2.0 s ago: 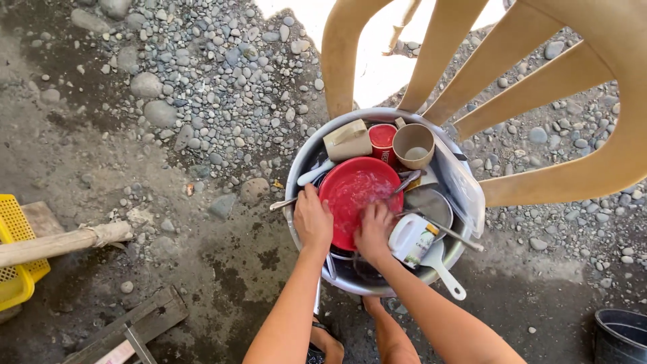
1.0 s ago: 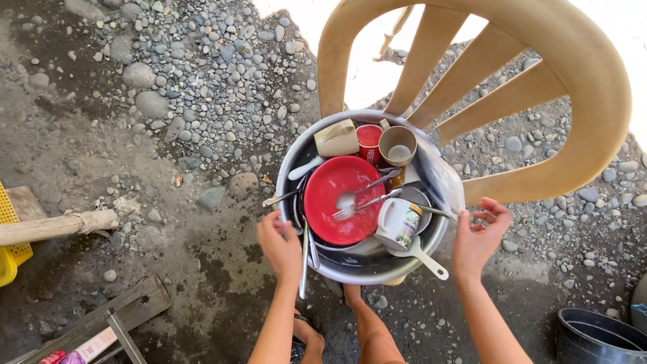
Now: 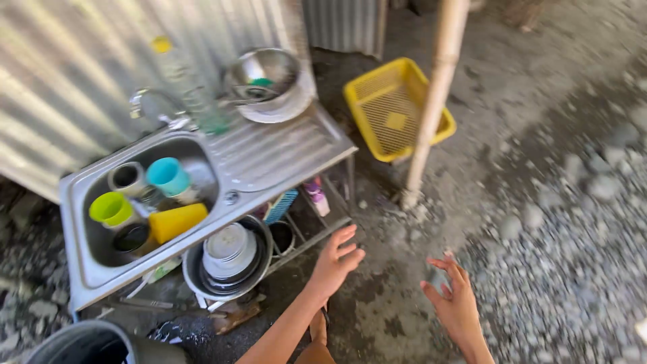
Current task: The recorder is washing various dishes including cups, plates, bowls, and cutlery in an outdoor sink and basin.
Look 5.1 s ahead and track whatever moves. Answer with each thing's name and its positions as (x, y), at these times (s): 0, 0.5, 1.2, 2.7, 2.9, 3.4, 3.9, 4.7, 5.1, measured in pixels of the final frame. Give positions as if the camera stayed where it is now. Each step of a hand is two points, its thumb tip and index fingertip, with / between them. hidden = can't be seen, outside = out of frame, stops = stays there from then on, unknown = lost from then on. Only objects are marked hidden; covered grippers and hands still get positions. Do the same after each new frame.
steel bowl of cutlery stacked on a patterned dish: (263, 81) (263, 81) (259, 84) (59, 300) (38, 312) (19, 232) (39, 233) outside outside
left hand: (365, 254)/(356, 227) (242, 170)/(242, 161) (229, 107)/(235, 110) (10, 348)/(38, 328) outside/(6, 338) outside/(0, 257) (13, 252)/(21, 252) (17, 234)/outside (219, 256)/(226, 229)
right hand: (424, 284)/(432, 262) (325, 173)/(325, 159) (297, 84)/(304, 83) (139, 274)/(153, 260) (123, 287)/(139, 270) (83, 208)/(85, 206) (85, 195)/(104, 192) (87, 210)/(106, 184) (230, 241)/(238, 229)

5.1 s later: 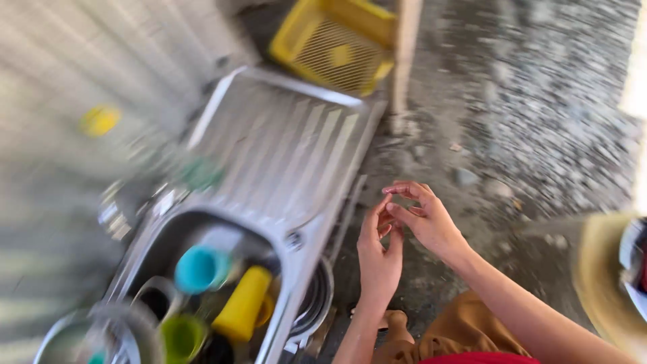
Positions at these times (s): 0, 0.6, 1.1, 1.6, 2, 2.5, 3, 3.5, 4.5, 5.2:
large metal basin: hidden (528, 270) (486, 273) (438, 252) (466, 255) (418, 225) (344, 190) (307, 129) (300, 118) (300, 118)
brown mug: hidden (580, 277) (580, 277) (580, 277) (580, 277) (580, 277) (580, 277) (580, 277) (213, 125) (216, 142)
beige mug: hidden (552, 227) (552, 227) (552, 227) (552, 227) (552, 227) (552, 227) (552, 227) (262, 88) (315, 131)
left hand: (396, 227)/(388, 197) (469, 248)/(476, 237) (469, 185)/(463, 189) (381, 173)/(383, 174) (385, 185)/(393, 185) (287, 218)/(303, 216) (215, 243)/(232, 229) (220, 206)/(233, 193) (216, 151)/(205, 132) (204, 168)/(189, 163)
right hand: (391, 208)/(385, 194) (538, 340)/(540, 335) (511, 353)/(506, 352) (476, 314)/(490, 309) (532, 317)/(545, 305) (511, 224)/(521, 209) (412, 126)/(404, 106) (355, 58)/(345, 46) (265, 39)/(268, 40) (285, 117)/(287, 106)

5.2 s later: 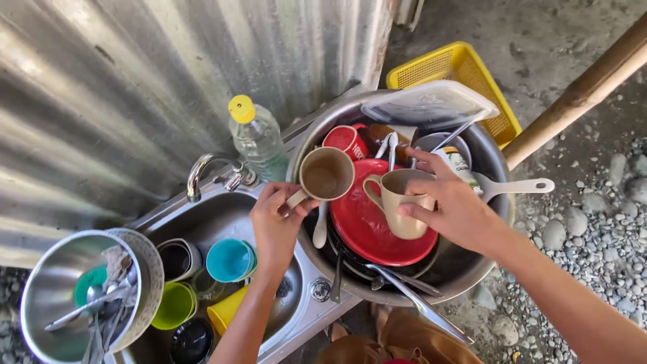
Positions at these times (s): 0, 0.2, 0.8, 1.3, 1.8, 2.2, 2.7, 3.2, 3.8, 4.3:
brown mug: (326, 175) (359, 161) (391, 177) (367, 187) (228, 186) (213, 225) stops
beige mug: (406, 202) (396, 194) (424, 120) (422, 153) (291, 175) (281, 188) (268, 204) (254, 222) stops
red Nescafe mug: (345, 142) (345, 142) (345, 142) (345, 142) (345, 142) (345, 142) (342, 122) (342, 140) (374, 172) (401, 182)
white printed mug: (455, 169) (455, 169) (455, 169) (455, 169) (455, 169) (455, 169) (457, 154) (460, 181) (479, 164) (476, 156)
left hand: (310, 203)/(302, 193) (341, 191)/(339, 183) (375, 192)/(358, 188) (337, 186)/(340, 177) (229, 208)/(222, 201) (246, 201)/(248, 186) (373, 135)/(383, 111) (334, 162)/(341, 141) (385, 208)/(369, 152) (403, 217)/(383, 157)
right hand: (404, 208)/(409, 196) (410, 172)/(399, 160) (487, 100)/(452, 94) (465, 151)/(413, 151) (267, 209)/(263, 155) (339, 187)/(339, 166) (442, 168)/(470, 146) (457, 165)/(462, 177) (497, 158)/(498, 171) (446, 178)/(456, 167)

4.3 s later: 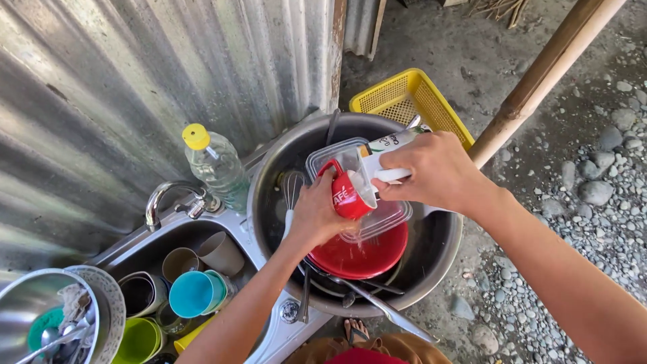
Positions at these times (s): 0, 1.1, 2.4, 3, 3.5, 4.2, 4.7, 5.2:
red Nescafe mug: (350, 193) outside outside (207, 333) (190, 351) stops
white printed mug: (389, 160) (223, 297) (245, 287) stops
yellow plastic mug: (192, 338) (192, 338) (188, 324) (211, 273) (207, 290) stops
clear plastic lid: (364, 207) (364, 207) (364, 207) (364, 207) (332, 197) (386, 145) (218, 226) (217, 276)
left hand: (356, 228)/(331, 171) outside/(160, 351) outside (229, 347)/(187, 319) (237, 260)/(242, 240) (321, 179)/(308, 150) (163, 261)/(169, 237) (210, 288)/(213, 289)
right hand: (379, 184)/(387, 173) (242, 314)/(239, 320) (210, 332)/(200, 328) (210, 293)/(208, 285) (305, 250)/(296, 224) (427, 158)/(424, 148) (290, 206)/(277, 158) (275, 214)/(260, 184)

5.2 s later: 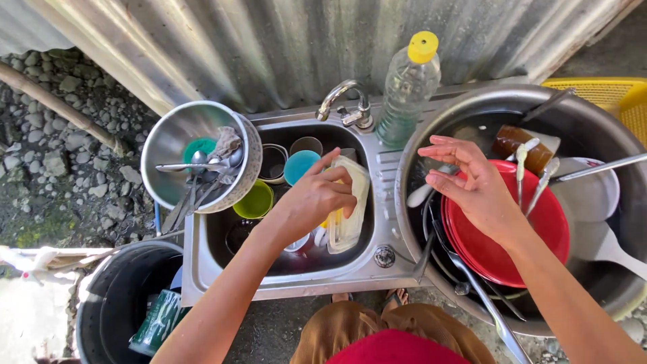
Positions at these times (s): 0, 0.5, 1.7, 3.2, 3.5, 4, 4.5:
red plastic bowl: (508, 222) (508, 222) (551, 227) (559, 243) (421, 191) (435, 201) (438, 197)
red plastic bowl: hidden hidden hidden (500, 261) (481, 229) (633, 198) (483, 201)
metal fork: (539, 188) (507, 201) hidden hidden hidden hidden hidden
left hand: (339, 211)/(342, 214) (393, 189)/(402, 186) (451, 171)/(455, 151) (441, 202)/(438, 202) (345, 188)/(327, 172) (354, 186)/(346, 163) (384, 179)/(386, 165)
right hand: (431, 178)/(431, 142) (481, 220)/(516, 202) (480, 241)/(507, 206) (513, 173)/(509, 164) (505, 239)/(542, 206) (640, 194)/outside (524, 190)/(526, 168)

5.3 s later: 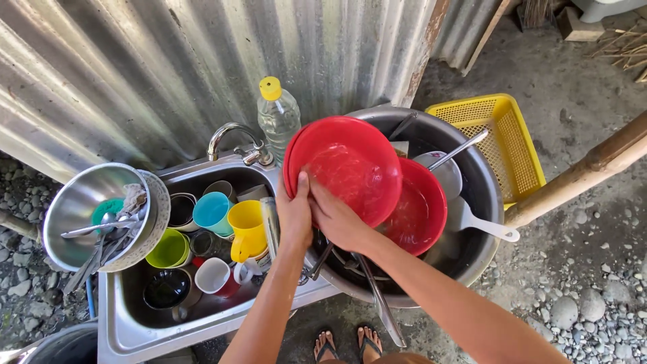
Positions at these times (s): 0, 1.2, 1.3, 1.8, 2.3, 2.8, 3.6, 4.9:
red plastic bowl: (288, 167) (281, 175) (284, 172) (332, 167) (327, 170) (329, 167) hidden (365, 148)
red plastic bowl: (345, 172) (289, 188) (289, 176) (339, 169) (335, 171) (338, 168) hidden (374, 158)
red plastic bowl: (409, 209) (354, 178) (346, 183) (364, 180) (363, 181) (365, 178) (359, 179) (388, 168)
left hand: (301, 175)/(291, 161) (289, 182)/(290, 172) (292, 179)/(291, 173) (329, 192)/(322, 146) (325, 199)/(321, 151) (326, 198)/(324, 149) (326, 177)/(319, 166) (339, 184)/(331, 128)
right hand: (312, 200)/(311, 167) (407, 160)/(415, 139) (400, 163)/(402, 143) (373, 223)/(368, 210) (371, 223)/(374, 213) (368, 223)/(373, 211) (334, 175)/(328, 167) (359, 171)/(361, 163)

